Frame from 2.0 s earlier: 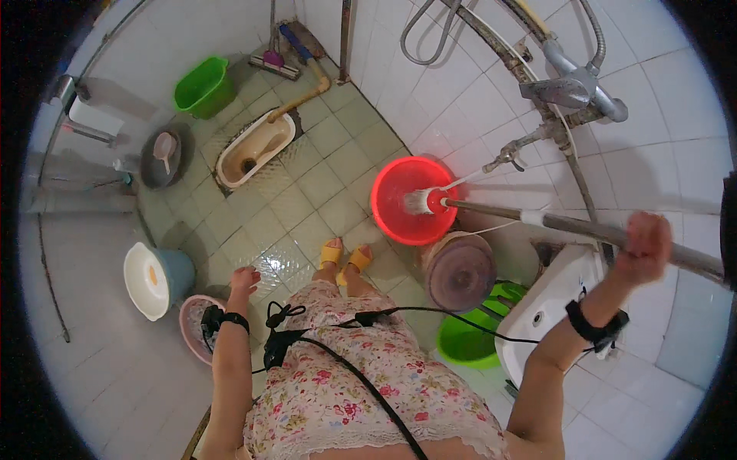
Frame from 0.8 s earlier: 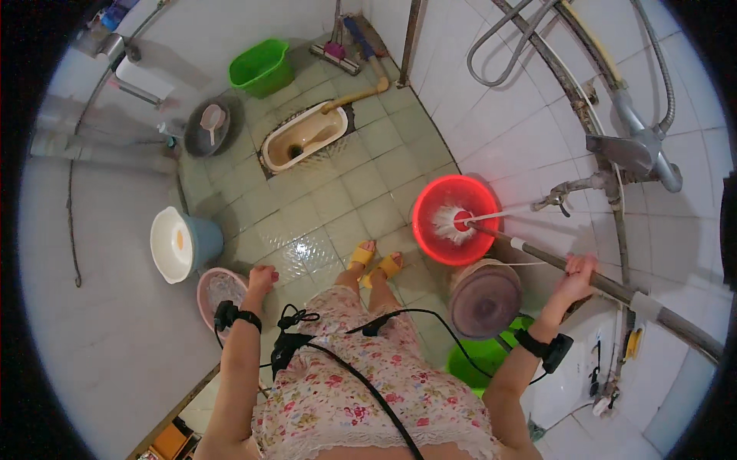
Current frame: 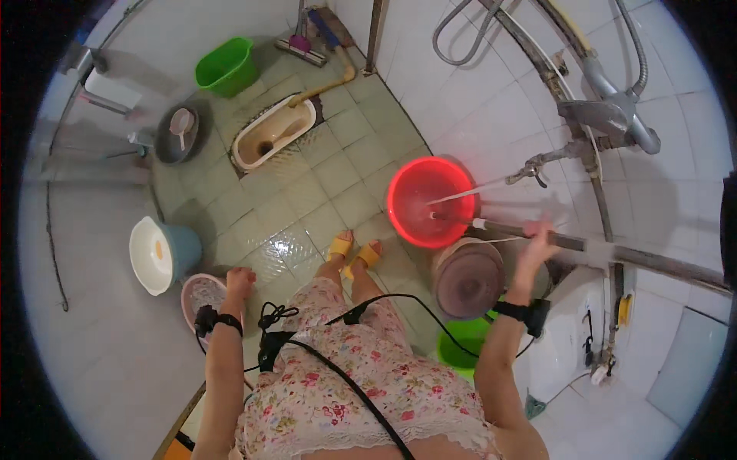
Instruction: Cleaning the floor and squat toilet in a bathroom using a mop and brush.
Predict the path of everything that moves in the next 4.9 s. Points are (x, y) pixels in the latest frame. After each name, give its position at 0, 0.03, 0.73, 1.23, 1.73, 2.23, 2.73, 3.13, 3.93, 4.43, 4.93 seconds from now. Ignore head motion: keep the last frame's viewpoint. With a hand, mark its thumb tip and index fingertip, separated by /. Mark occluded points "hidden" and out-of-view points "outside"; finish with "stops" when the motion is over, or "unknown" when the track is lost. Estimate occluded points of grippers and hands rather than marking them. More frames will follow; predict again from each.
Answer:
string mop with red cap and steel handle: (501, 228) (507, 231) (514, 222) (479, 228) (516, 234) (500, 235) (546, 245) (521, 227) (511, 236) (489, 232) (506, 233)
right hand: (545, 222)/(537, 227) (560, 224)/(552, 228) (593, 223)/(585, 238) (496, 219)/(488, 224) (578, 231)/(570, 238) (534, 234)/(524, 241) (676, 253)/(660, 273) (623, 231)/(616, 241) (575, 235)/(563, 241) (519, 228)/(512, 235) (559, 223)/(553, 233)

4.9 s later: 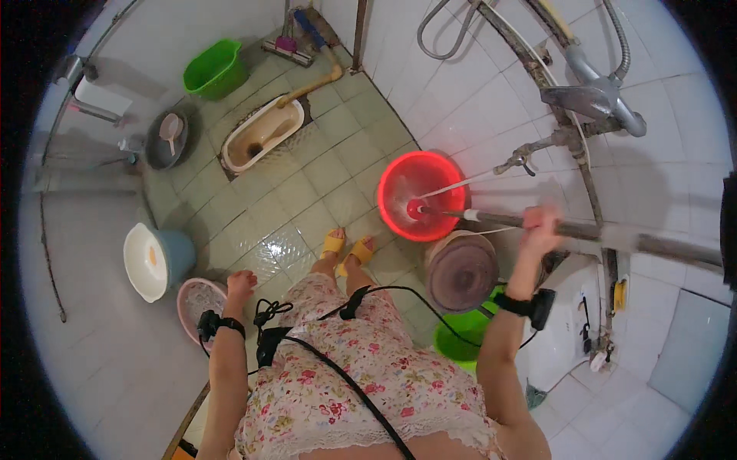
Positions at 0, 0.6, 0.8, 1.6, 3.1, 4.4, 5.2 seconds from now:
string mop with red cap and steel handle: (493, 219) (499, 201) (484, 200) (487, 224) (495, 215) (187, 4) outside
left hand: (249, 271)/(251, 272) (251, 279)/(252, 280) (249, 284)/(250, 286) (303, 187)/(301, 183) (299, 182)/(302, 165) (200, 302)/(206, 307) (141, 137)/(143, 142)
right hand: (546, 205)/(540, 215) (594, 193)/(587, 207) (527, 185)/(525, 197) (540, 222)/(533, 239) (559, 212)/(552, 226) unknown

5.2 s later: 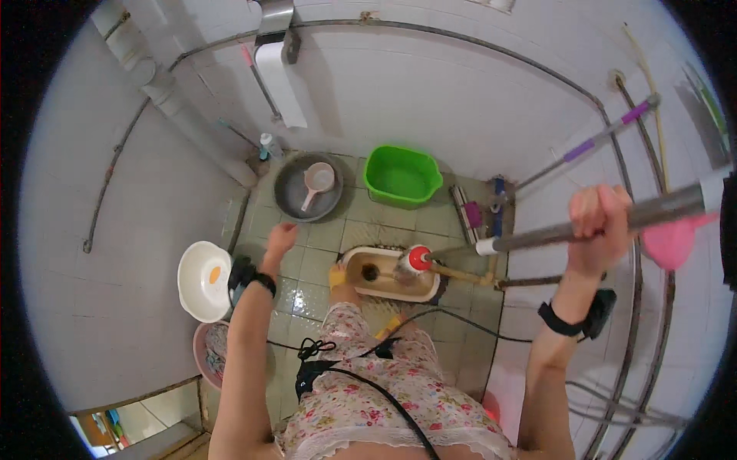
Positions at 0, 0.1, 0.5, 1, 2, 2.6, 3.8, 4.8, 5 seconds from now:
string mop with red cap and steel handle: (501, 244) (485, 206) (431, 140) (432, 159) (425, 143) (399, 71) (374, 77) stops
green rectangular plastic basin: (402, 176) (402, 176) (402, 176) (404, 182) (374, 195) (377, 164) stops
purple sponge mop: (558, 164) (558, 164) (558, 164) (558, 164) (558, 164) (558, 164) (558, 164) (551, 167) (535, 168)
left hand: (296, 226)/(293, 227) (309, 192)/(306, 195) (354, 164)/(350, 169) (376, 171)/(367, 172) (338, 177)/(331, 181) (407, 142)/(421, 128) (384, 96)/(374, 104) (320, 113)/(312, 104) (321, 132)/(315, 123)
right hand: (610, 188)/(608, 223) (600, 169)/(599, 192) (528, 134)/(522, 132) (474, 111)/(473, 123) (461, 102)/(464, 109) (449, 56)/(459, 68) (388, 61)/(398, 57) (552, 154)/(553, 162) (533, 158)/(531, 164)

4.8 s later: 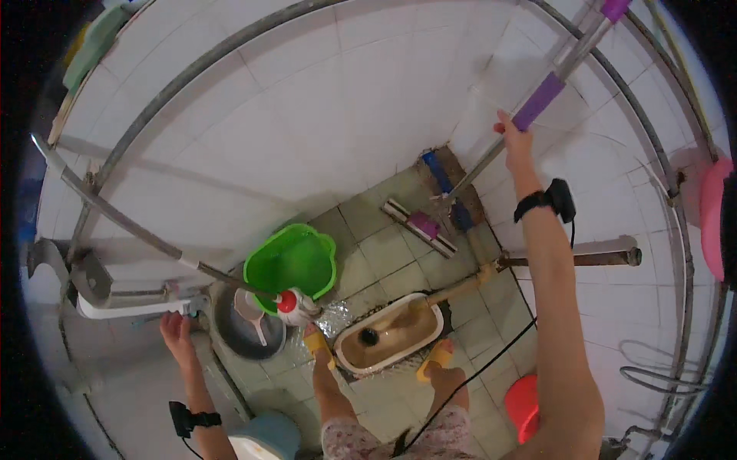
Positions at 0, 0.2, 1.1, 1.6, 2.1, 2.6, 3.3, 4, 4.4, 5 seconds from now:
purple sponge mop: (507, 138) (490, 168) (275, 257) (271, 252) (252, 236) stops
white toilet paper roll: (101, 305) (101, 305) (101, 305) (101, 305) (92, 297) (90, 290) stops
toilet brush with pink handle: hidden hidden hidden (74, 314) (74, 314) (74, 314) (107, 294) (162, 397) outside hidden
left hand: (181, 317)/(167, 308) (202, 333)/(189, 324) (191, 375)/(189, 370) (112, 338)/(96, 326) (103, 323)/(90, 309) (94, 299)/(81, 286) (108, 276)/(103, 280) (173, 384)/(170, 372) outside unknown
right hand: (496, 116)/(502, 123) (475, 149)/(477, 156) (273, 250)/(287, 253) (302, 238)/(322, 207) (364, 312)/(377, 297) (382, 369)/(386, 362) (359, 397)/(365, 392) (313, 449)/(315, 442) outside unknown

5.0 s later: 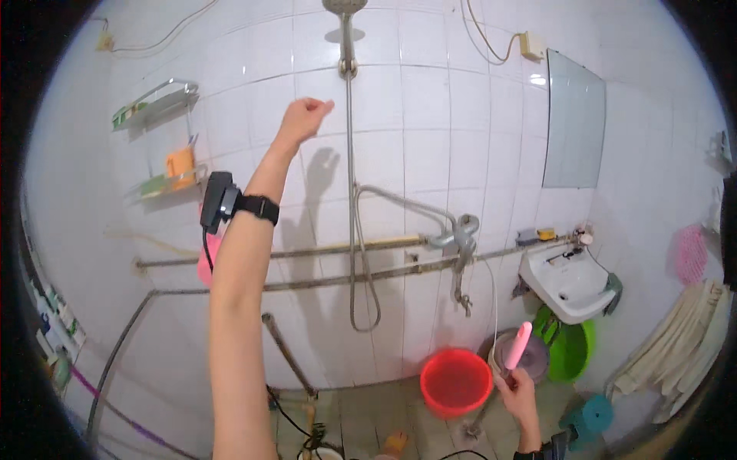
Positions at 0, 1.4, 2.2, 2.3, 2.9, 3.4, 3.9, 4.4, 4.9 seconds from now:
toilet brush with pink handle: (503, 377) (464, 286) (477, 296) (480, 297) (499, 282) (508, 248) (495, 292) (269, 355) (231, 394)
chrome handheld shower head: (346, 21) hidden (153, 417) (157, 409) (142, 409) (134, 410) (127, 412) (130, 408) (147, 407)
metal shower mixer lever: (464, 242) (463, 249) (468, 238) (468, 238) (471, 236) (478, 235) (465, 237) hidden hidden
right hand: (499, 378)/(506, 378) (456, 279)/(457, 286) (476, 271)/(474, 272) (481, 266)/(479, 268) (479, 256)/(484, 252) (498, 253)/(501, 241) (489, 273)/(486, 272) (281, 341)/(279, 345) (249, 395)/(241, 395)

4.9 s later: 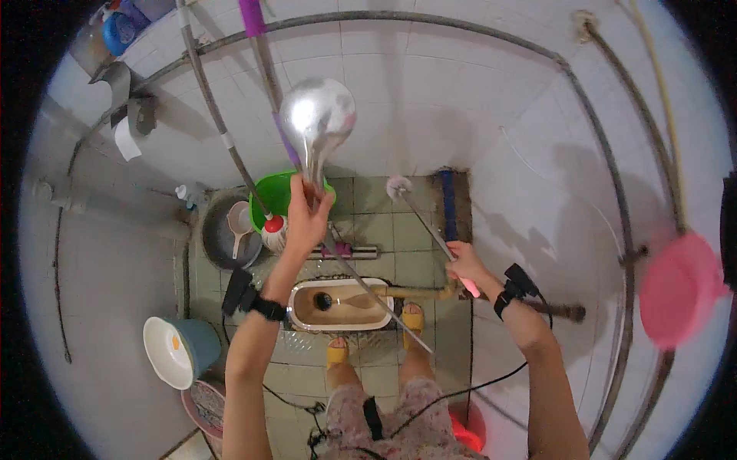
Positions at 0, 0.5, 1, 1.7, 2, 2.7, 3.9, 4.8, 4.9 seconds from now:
toilet brush with pink handle: (438, 238) (387, 206) (369, 199) (446, 262) (436, 283) (439, 215) (444, 209) (443, 256) (451, 278)
chrome handheld shower head: (316, 127) (333, 145) (339, 166) (382, 160) (386, 162) (388, 147) (413, 154) (419, 172) (421, 167)
left hand: (328, 196)/(312, 187) (350, 193)/(336, 185) (354, 204)/(341, 196) (387, 202)/(378, 193) (393, 206)/(384, 197) (403, 174)/(394, 169) (418, 188)/(411, 182) (419, 205)/(412, 199) (420, 204)/(413, 198)
right hand: (445, 266)/(442, 247) (402, 214)/(397, 208) (391, 206)/(379, 198) (458, 288)/(458, 270) (455, 311)/(458, 297) (445, 232)/(447, 220) (452, 223)/(450, 213) (453, 284)/(450, 263) (460, 310)/(457, 289)

